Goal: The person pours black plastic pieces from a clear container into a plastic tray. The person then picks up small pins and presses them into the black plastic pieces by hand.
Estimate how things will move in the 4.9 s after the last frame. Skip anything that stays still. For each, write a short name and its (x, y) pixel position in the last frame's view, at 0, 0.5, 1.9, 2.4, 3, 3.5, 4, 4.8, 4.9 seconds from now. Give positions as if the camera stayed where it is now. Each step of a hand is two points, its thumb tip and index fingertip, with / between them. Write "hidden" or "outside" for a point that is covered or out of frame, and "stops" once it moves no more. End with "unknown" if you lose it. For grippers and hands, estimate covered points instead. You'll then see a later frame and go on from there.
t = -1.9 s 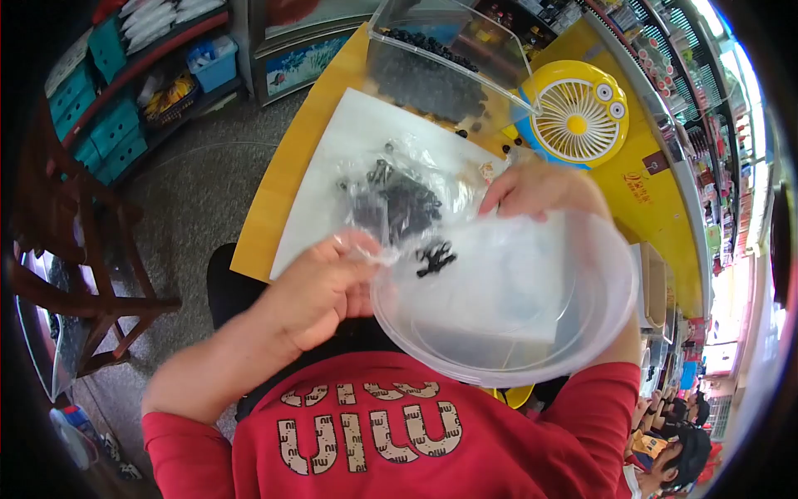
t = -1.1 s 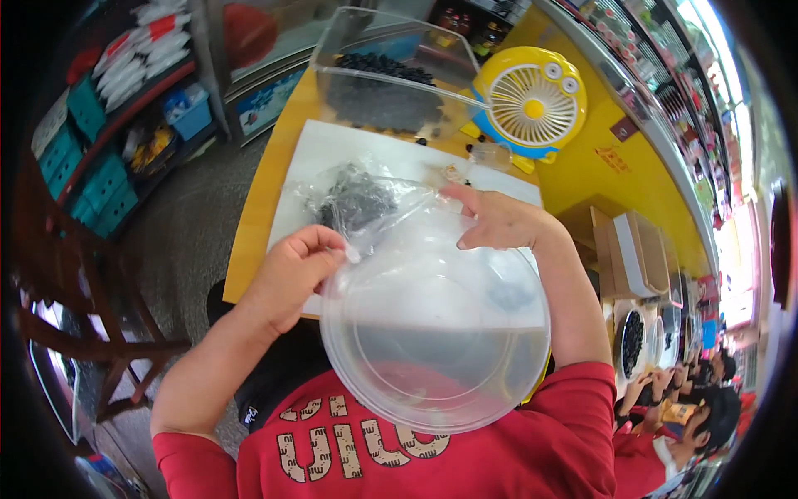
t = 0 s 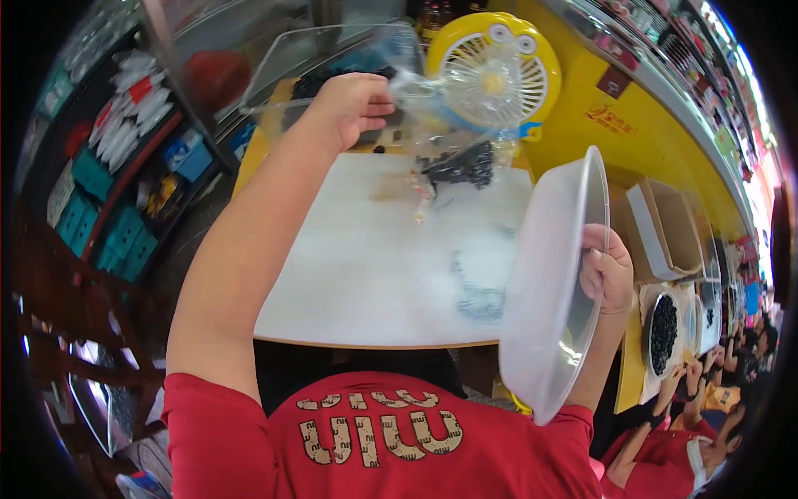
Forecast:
round clear plastic tray: (557, 287) (359, 253) (346, 222) (307, 242) (279, 270) stops
clear plastic bag of small black pins: (459, 135) (452, 164) stops
clear rectangular plastic container: (100, 397) (100, 397) (143, 446) (169, 452) (128, 233) (199, 137) (230, 100) (255, 103) (254, 105)
heap of black plastic pieces: hidden (90, 412) (145, 448) (182, 475) (110, 279) (180, 147) (237, 148) (281, 220) (281, 223)
left hand: (392, 80)/(392, 81) (102, 302)/(103, 283) (155, 473)/(162, 467) outside (132, 373)/(110, 346) (178, 253)/(150, 226) (220, 224)/(186, 197) (252, 238)/(238, 199) (251, 243)/(242, 202)
right hand: (596, 252)/(591, 223) (424, 229)/(417, 201) (399, 219)/(400, 179) (369, 235)/(372, 191) (228, 176)/(228, 166) (317, 105)/(327, 86) (359, 91)/(372, 64) (387, 112)/(398, 77) (388, 114)/(399, 77)

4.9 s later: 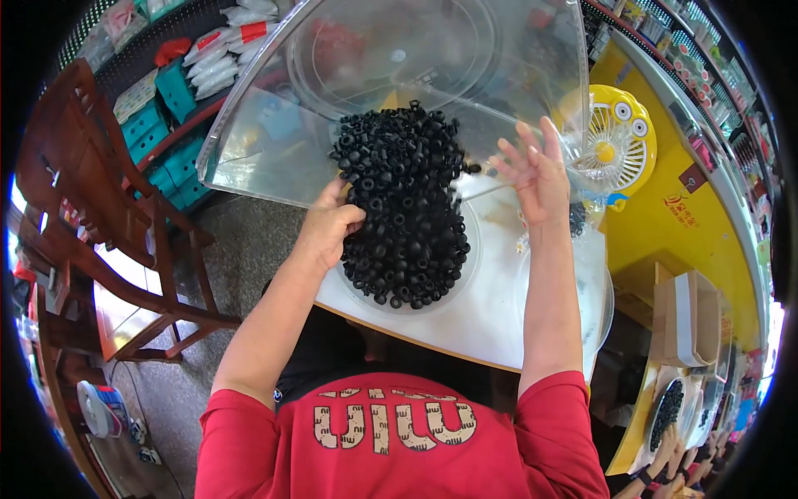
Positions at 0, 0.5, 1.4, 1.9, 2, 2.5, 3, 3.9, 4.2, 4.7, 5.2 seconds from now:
clear rectangular plastic container: (399, 87) (404, 80) (429, 90) (429, 60) (425, 59) (421, 56) (434, 49) (305, 41) (230, 102) (263, 235) (311, 224)
heap of black plastic pieces: (403, 206) (405, 216) (407, 224) (407, 228) (405, 232) (405, 234) stops
left hand: (365, 213)/(363, 171) (367, 208)/(369, 167) (369, 221)/(371, 178) (374, 192)/(374, 150) (372, 194)/(372, 151) (371, 184)/(367, 144) (372, 173)/(371, 143) (268, 120)/(266, 104) (233, 166)/(240, 161) (272, 256)/(277, 259) (312, 259)/(315, 260)
right hand: (533, 147)/(544, 118) (538, 153)/(552, 122) (556, 184)/(572, 147) (566, 160)/(585, 124) (565, 161)/(583, 124) (556, 149)/(575, 113) (568, 155)/(583, 129) (521, 172)/(508, 154) (518, 267)/(511, 260) (512, 279)/(514, 276) (515, 280)/(517, 276)

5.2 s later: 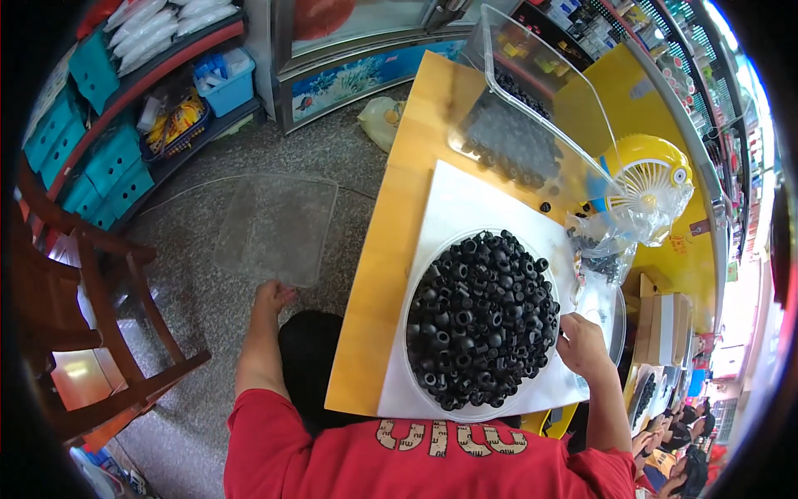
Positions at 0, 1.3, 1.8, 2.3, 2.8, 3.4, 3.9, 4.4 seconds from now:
round clear plastic tray: (481, 319) (475, 318) (507, 332) stops
heap of black plastic pieces: (481, 319) (470, 313) (513, 333) stops
round black plastic piece: (561, 332) (601, 384) (603, 373) (591, 386) (589, 386) (580, 381) (575, 384) (580, 379)
round black plastic piece: (545, 207) (545, 207) (545, 207) (545, 207) (527, 198) (610, 302) (608, 345) (567, 380)
left hand: (285, 275)/(287, 274) (395, 336)/(391, 295) (448, 378)/(440, 339) (554, 211)/(552, 201) (532, 197)/(533, 189) (616, 319)/(619, 294) (612, 365)/(627, 328) (569, 393)/(589, 362)
right hand: (566, 332)/(566, 327) (578, 362)/(579, 347) (571, 360)/(581, 335) (564, 386)/(571, 367) (566, 391)/(573, 374) (552, 373)/(562, 355) (552, 371)/(558, 353) (558, 366)/(563, 350)

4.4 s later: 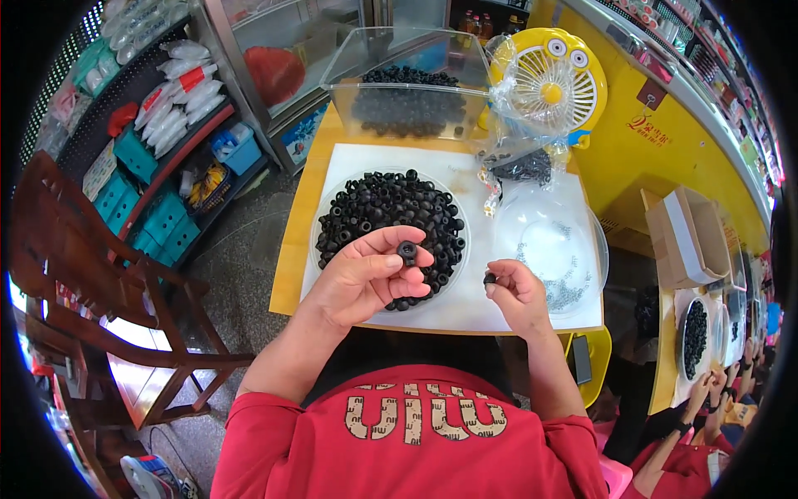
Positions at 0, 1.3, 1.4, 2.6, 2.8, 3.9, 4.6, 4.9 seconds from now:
round black plastic piece: (407, 251) hidden hidden (372, 290) (417, 296) (426, 326) (447, 312) (445, 319)
left hand: (399, 257)/(420, 227) (298, 249)/(302, 237) (299, 247)/(305, 234) (366, 284)/(375, 275) (409, 290)/(419, 282) (398, 316)/(407, 316) (444, 314)/(452, 297) (441, 321)/(451, 307)
right hand: (493, 284)/(494, 266) (575, 275)/(574, 262) (572, 275)/(571, 261) (553, 261)/(549, 254) (561, 257)/(555, 250) (568, 303)/(565, 300) (578, 293)/(575, 289) (573, 288)/(568, 281)

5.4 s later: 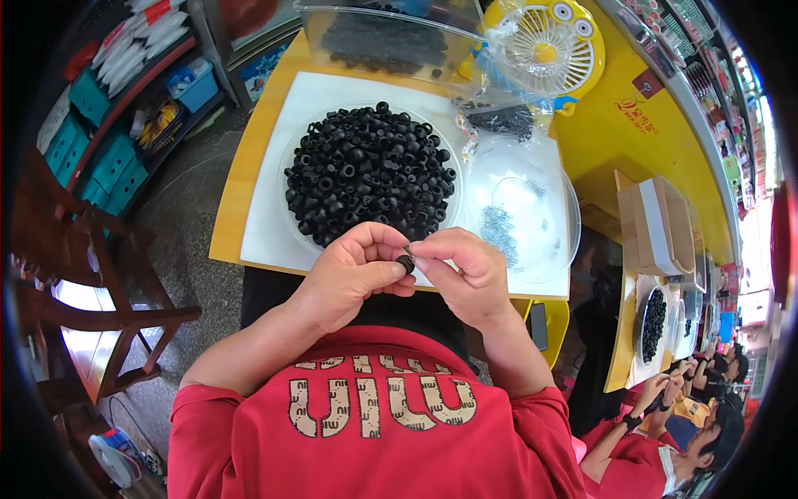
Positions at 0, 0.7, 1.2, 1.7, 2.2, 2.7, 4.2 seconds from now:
round black plastic piece: (405, 263) (386, 256) (377, 280) (371, 266) (392, 285) (398, 284) (415, 287)
small metal pin: (409, 248) (387, 244) hidden hidden hidden hidden hidden
small black pin: hidden hidden (393, 173) (408, 210) (396, 276) (403, 278) (419, 283)
left hand: (404, 261)/(405, 239) (383, 255)/(388, 226) (378, 276)/(381, 267) (369, 265)/(378, 246) (391, 285)/(393, 255) (397, 285)/(399, 255) (415, 293)/(420, 290)
right hand: (423, 257)/(421, 247) (407, 264)/(395, 246) (406, 177)/(399, 159) (416, 213)/(409, 197) (413, 277)/(404, 266) (419, 275)/(409, 266) (421, 295)/(437, 277)

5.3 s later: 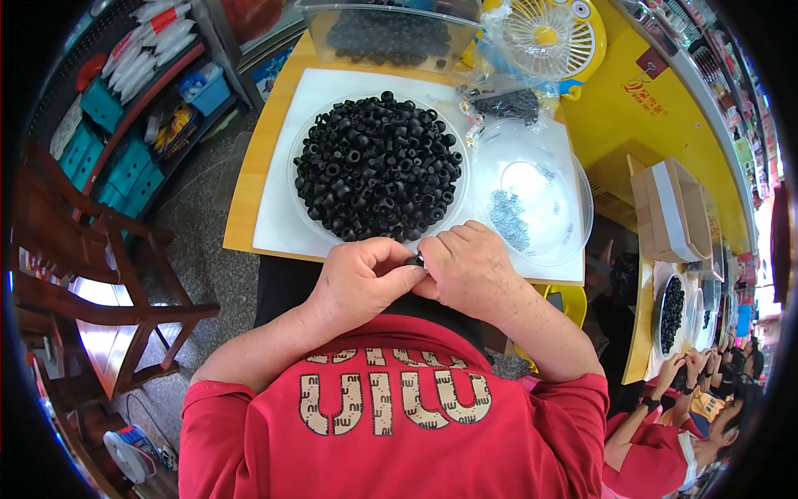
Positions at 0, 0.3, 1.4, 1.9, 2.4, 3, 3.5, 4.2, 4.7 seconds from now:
left hand: (420, 267)/(417, 265) (424, 271)/(425, 273) (427, 262)/(427, 268) (421, 247)/(429, 244) (420, 259)/(423, 250) (415, 262)/(420, 256) (408, 262)/(416, 248) (412, 255)/(419, 251) (416, 258)/(428, 250)
right hand: (426, 273)/(440, 257) (423, 279)/(438, 266) (422, 279)/(447, 271) (423, 262)/(435, 242) (428, 265)/(436, 247) (432, 259)/(417, 246) (433, 254)/(423, 243) (426, 268)/(416, 239) (427, 265)/(428, 233)

